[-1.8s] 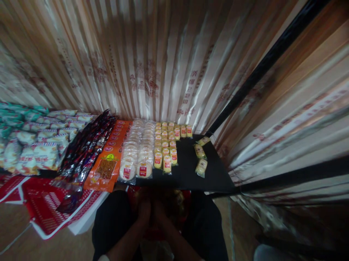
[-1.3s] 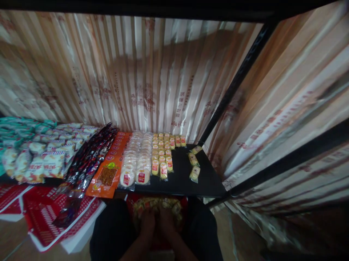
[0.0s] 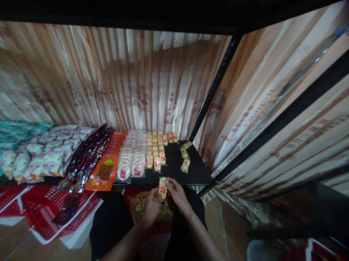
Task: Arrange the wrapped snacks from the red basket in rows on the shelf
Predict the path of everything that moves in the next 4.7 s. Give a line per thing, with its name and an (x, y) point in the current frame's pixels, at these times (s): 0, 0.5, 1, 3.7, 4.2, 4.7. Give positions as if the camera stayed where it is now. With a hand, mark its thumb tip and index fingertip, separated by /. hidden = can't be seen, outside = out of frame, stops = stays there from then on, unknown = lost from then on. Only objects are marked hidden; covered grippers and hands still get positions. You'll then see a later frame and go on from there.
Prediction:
yellow wrapped snack with red label: (162, 188) (172, 178) (177, 163) hidden (166, 144) (166, 144)
left hand: (161, 193)/(162, 190) (169, 185)/(169, 182) unknown
right hand: (166, 181)/(164, 182) (174, 183)/(171, 180) (178, 168)/(176, 164) unknown

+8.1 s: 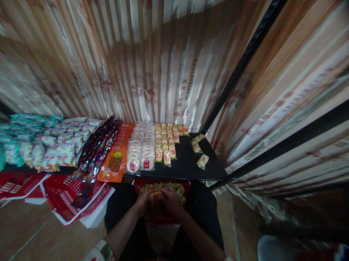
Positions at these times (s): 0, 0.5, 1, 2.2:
yellow wrapped snack with red label: (156, 196) (164, 191) (178, 187) (187, 159)
left hand: (154, 190)/(157, 193) (161, 189)/(164, 188) (175, 185)/(175, 186) (187, 166)/(184, 161)
right hand: (163, 196)/(158, 191) (168, 188)/(167, 188) (182, 182)/(181, 180) (190, 163)/(188, 160)

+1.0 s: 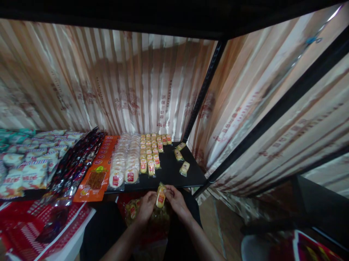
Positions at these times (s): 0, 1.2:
yellow wrapped snack with red label: (161, 196) (170, 166)
left hand: (158, 194)/(159, 196) (169, 173)/(167, 169)
right hand: (164, 190)/(164, 189) (172, 171)/(171, 168)

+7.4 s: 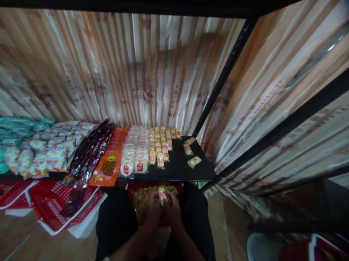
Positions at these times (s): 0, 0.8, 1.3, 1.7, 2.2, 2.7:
yellow wrapped snack with red label: (162, 195) (171, 193) (170, 180) (174, 175) (179, 164) (175, 152)
right hand: (165, 199)/(164, 192) (173, 190)/(168, 189) (173, 181)/(175, 172) (176, 179)/(176, 174) (181, 166)/(180, 162) (177, 155)/(177, 150)

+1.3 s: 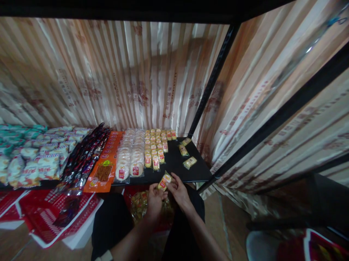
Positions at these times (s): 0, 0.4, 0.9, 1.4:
yellow wrapped snack with red label: (165, 182) (169, 177) (174, 165) (170, 154)
left hand: (165, 185)/(160, 186) (169, 181)/(166, 182) (171, 175)/(170, 167) (174, 161)/(174, 157)
right hand: (167, 183)/(170, 174) (171, 181)/(171, 176) (176, 168)/(175, 163) (172, 156)/(172, 151)

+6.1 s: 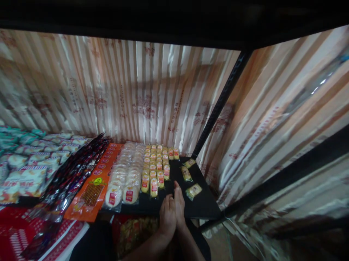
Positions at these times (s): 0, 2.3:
right hand: (178, 190)/(175, 183) (136, 239)/(132, 231)

